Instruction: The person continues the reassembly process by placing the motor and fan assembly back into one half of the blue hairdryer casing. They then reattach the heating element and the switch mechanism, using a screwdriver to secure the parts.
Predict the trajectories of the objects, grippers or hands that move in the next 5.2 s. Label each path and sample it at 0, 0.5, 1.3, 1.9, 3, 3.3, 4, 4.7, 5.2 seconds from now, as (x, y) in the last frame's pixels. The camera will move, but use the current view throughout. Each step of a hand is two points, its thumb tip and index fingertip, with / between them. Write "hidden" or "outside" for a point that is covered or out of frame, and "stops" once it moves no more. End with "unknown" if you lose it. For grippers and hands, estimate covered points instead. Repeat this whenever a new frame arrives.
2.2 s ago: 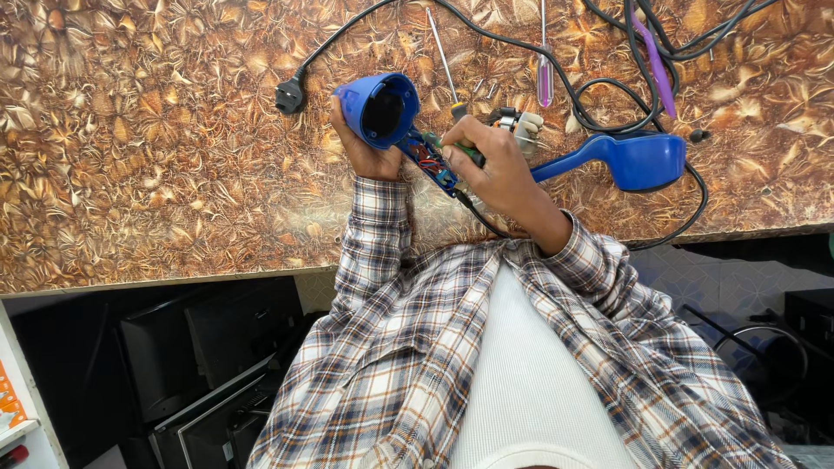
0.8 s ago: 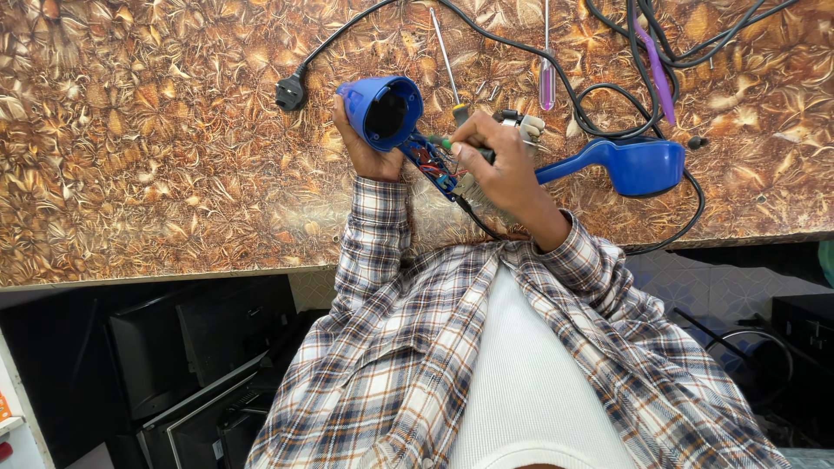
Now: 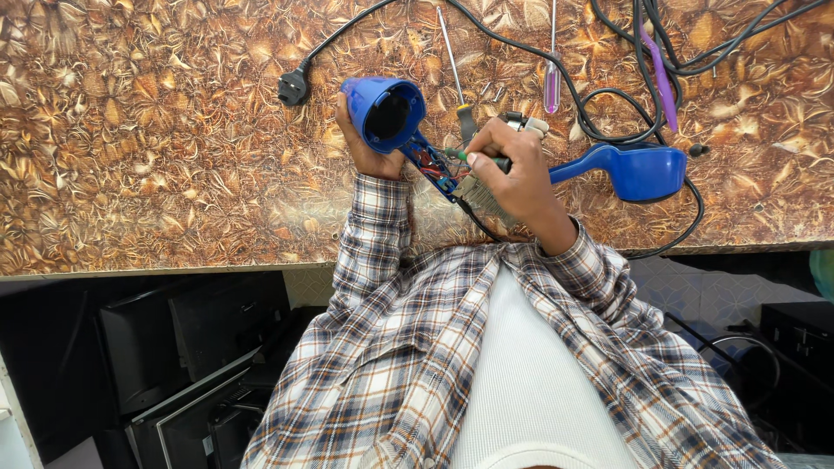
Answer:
blue hairdryer body with wired handle: (387, 117) (386, 119) (388, 115) (398, 103) stops
green-handled screwdriver: (467, 158) (460, 155) (457, 150) (445, 161) (449, 160) (447, 160) (457, 168) (463, 180) (499, 210)
dark grey cone-shaped inner liner: (387, 117) (386, 119) (389, 115) (406, 101) (408, 99) (408, 100) (401, 106) stops
left hand: (339, 111)/(352, 89) (340, 110)/(366, 89) (340, 110)/(352, 89) (351, 94)/(381, 80) (351, 92)/(379, 79) (351, 93)/(379, 79) (348, 98)/(376, 80) stops
right hand: (472, 164)/(475, 168) (466, 164)/(466, 166) (462, 156)/(460, 158) (448, 178)/(448, 180) (450, 178)/(450, 178) (449, 179)/(449, 179) (465, 176)/(464, 178) (456, 187)/(455, 187) (506, 216)/(507, 219)

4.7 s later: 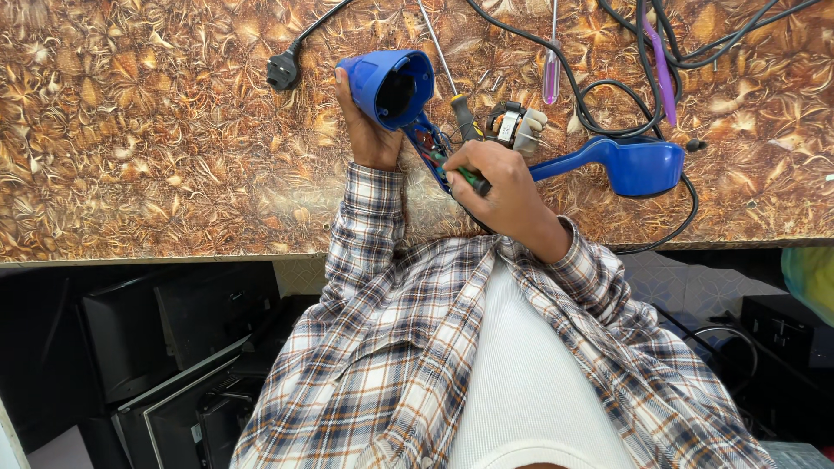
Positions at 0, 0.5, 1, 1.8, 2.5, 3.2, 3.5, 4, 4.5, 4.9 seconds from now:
green-handled screwdriver: (459, 172) (495, 203) (486, 194) (592, 64) (582, 69) stops
purple toothbrush: (661, 65) (661, 65) (661, 65) (661, 65) (692, 57) (806, 31) (796, 22) (777, 25) (444, 179) (450, 160)
right hand: (452, 180)/(451, 179) (503, 209)/(503, 213) (495, 204)/(490, 201) (596, 112)/(599, 94) (688, 105)/(696, 110) (811, 83)/(816, 85) (801, 72)/(812, 79) (768, 96)/(757, 68) (515, 185)/(493, 180) (503, 182)/(494, 161)

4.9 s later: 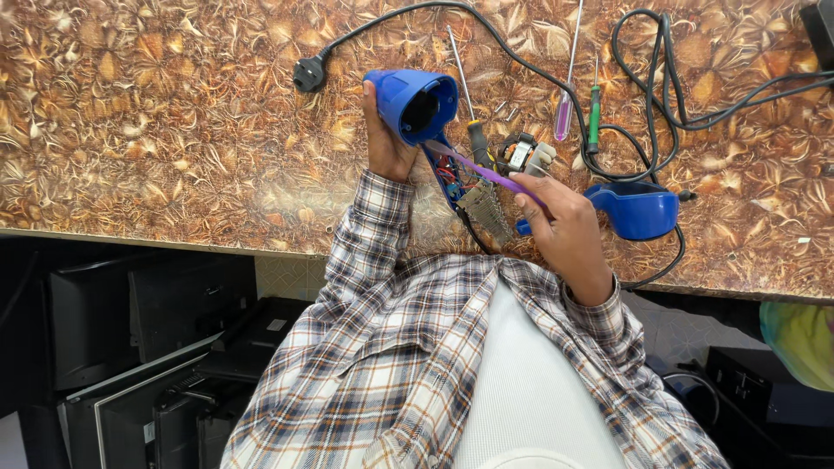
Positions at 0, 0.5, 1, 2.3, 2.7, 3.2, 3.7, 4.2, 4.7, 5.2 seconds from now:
blue hairdryer body with wired handle: (416, 109) (423, 87) (424, 81) (415, 90) (412, 88) (404, 94) (392, 99) (383, 103) (374, 111) (380, 133)
purple toothbrush: (486, 173) (509, 170) (543, 169) (525, 166) (538, 160) (541, 155) (538, 155) (531, 163) (541, 165) (480, 189)
dark grey cone-shaped inner liner: (421, 111) hidden hidden hidden hidden hidden hidden hidden hidden (384, 139)
coiled mica heating element: (485, 210) (497, 212) (523, 175) (550, 171) (543, 148) (533, 144) (522, 132) (520, 132) (520, 132) (491, 225)
left hand: (368, 96)/(402, 82) (402, 95)/(380, 63) (430, 94)/(380, 72) (438, 98)/(365, 76) (437, 88)/(358, 67) (426, 95)/(355, 79) (412, 102)/(343, 88) (400, 114)/(339, 99) (318, 125)/(324, 111) (337, 119)/(376, 99)
right hand: (522, 204)/(513, 183) (536, 204)/(520, 181) (568, 200)/(548, 177) (542, 183)/(522, 168) (556, 179)/(535, 164) (564, 176)/(539, 160) (561, 175)/(537, 159) (558, 182)/(534, 164) (566, 194)/(544, 172) (527, 223)/(513, 202)

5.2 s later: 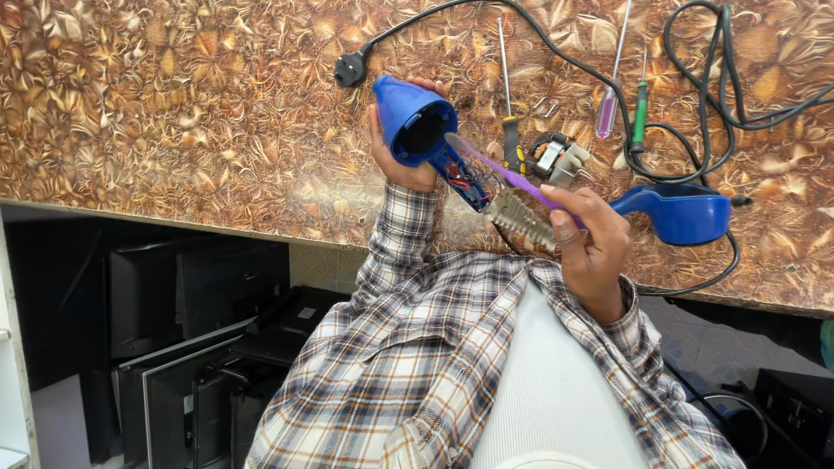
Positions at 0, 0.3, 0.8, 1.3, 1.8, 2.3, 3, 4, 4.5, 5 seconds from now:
blue hairdryer body with wired handle: (414, 125) (422, 122) (423, 120) (422, 121) (442, 108) (444, 117) (459, 118) (460, 113) (465, 109) (461, 116)
purple toothbrush: (511, 177) (486, 158) (488, 170) (591, 148) (467, 235) (470, 220) (455, 206) (454, 207) (468, 199) (478, 207)
dark grey cone-shaped inner liner: (418, 132) (426, 133) (427, 124) (426, 125) (473, 114) (474, 128) (489, 126) (490, 121) (494, 119) (507, 124)
coiled mica heating element: (521, 219) (511, 217) (511, 211) (520, 212) hidden hidden (562, 224) (559, 225) (568, 219) (565, 220)
left hand: (373, 111)/(412, 92) (381, 109)/(414, 87) (382, 109)/(418, 85) (378, 110)/(413, 88) (392, 105)/(413, 81) (405, 110)/(428, 90) (417, 103)/(445, 89) (407, 119)/(433, 112) (415, 115)/(437, 97) (411, 119)/(436, 107)
right hand: (559, 217)/(546, 197) (520, 202)/(507, 171) (525, 204)/(509, 180) (555, 208)/(531, 172) (484, 194)/(458, 137) (466, 184)/(462, 139) (463, 176)/(460, 131) (483, 184)/(473, 133) (474, 175)/(474, 137) (483, 177)/(480, 149)

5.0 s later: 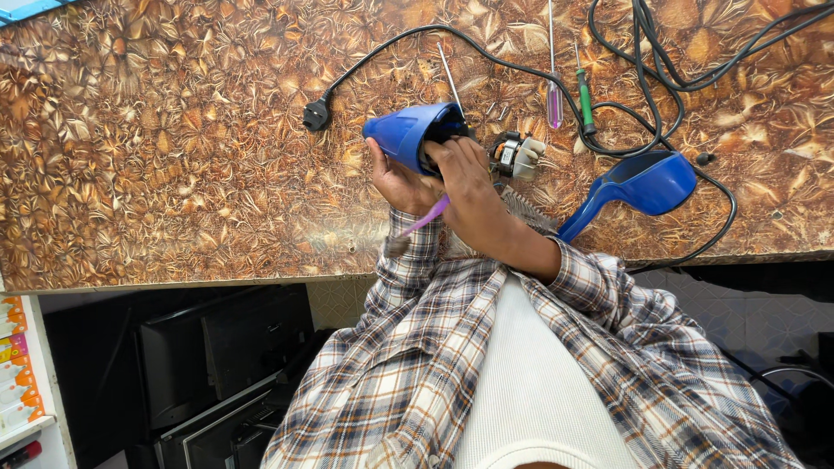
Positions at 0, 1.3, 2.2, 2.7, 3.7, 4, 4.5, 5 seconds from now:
blue hairdryer body with wired handle: (416, 135) (409, 137) (384, 151) (388, 151) (389, 148) (395, 142) stops
purple toothbrush: (434, 212) (427, 214) (510, 241) (538, 178) (516, 142) (450, 179) (439, 156) (447, 168)
dark grey cone-shaped inner liner: (443, 133) (436, 141) (466, 138) (522, 104) stops
coiled mica heating element: (524, 210) (522, 215) (483, 208) (490, 212) (489, 211) (489, 213) stops
left hand: (371, 148)/(391, 132) (365, 138)/(382, 120) (348, 144)/(378, 120) (347, 145)/(381, 122) (343, 147)/(381, 119) (347, 146)/(369, 121) (347, 142)/(366, 117) (351, 140)/(368, 114)
right hand: (435, 185)/(423, 160) (415, 185)/(421, 185) (473, 188)/(482, 182) (517, 138)/(528, 142) (522, 167)/(532, 142) (480, 200)/(465, 184) (462, 176)/(460, 164) (461, 176)/(453, 170)

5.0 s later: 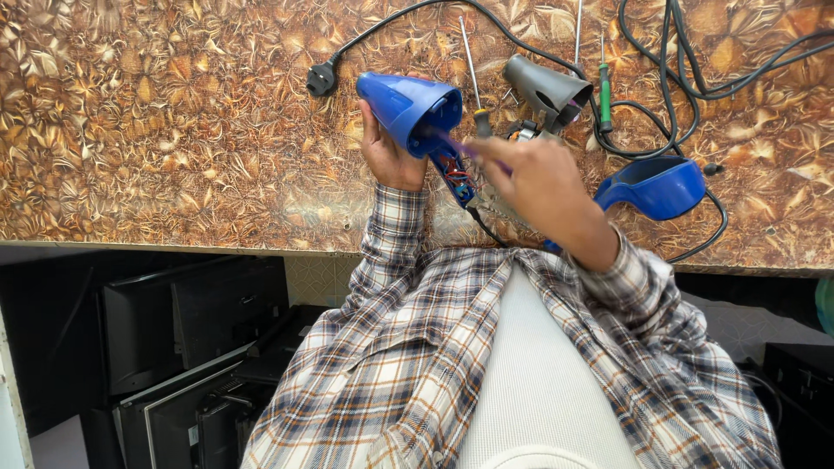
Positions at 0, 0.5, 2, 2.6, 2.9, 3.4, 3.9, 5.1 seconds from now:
blue hairdryer body with wired handle: (414, 115) (428, 110) (431, 114) (443, 115) (439, 114) (439, 115) (427, 119) (419, 122)
purple toothbrush: (469, 151) (452, 137) (491, 131) (494, 131) (495, 131) (481, 126) (475, 121) (454, 128)
coiled mica heating element: (498, 208) hidden (503, 211) (513, 221) (508, 217) (506, 218) (492, 217) hidden
left hand: (362, 111)/(384, 84) (379, 103)/(402, 79) (377, 110)/(400, 94) (396, 104)/(420, 89) (387, 104)/(414, 90) (386, 104)/(413, 91) (383, 106)/(411, 91) (392, 100)/(432, 94)
right hand: (483, 160)/(474, 154) (471, 161)/(462, 146) (508, 156)/(498, 148) (490, 131)/(494, 130) (510, 148)/(505, 149) (488, 143)/(489, 140) (483, 145)/(480, 130) (462, 157)/(455, 139)

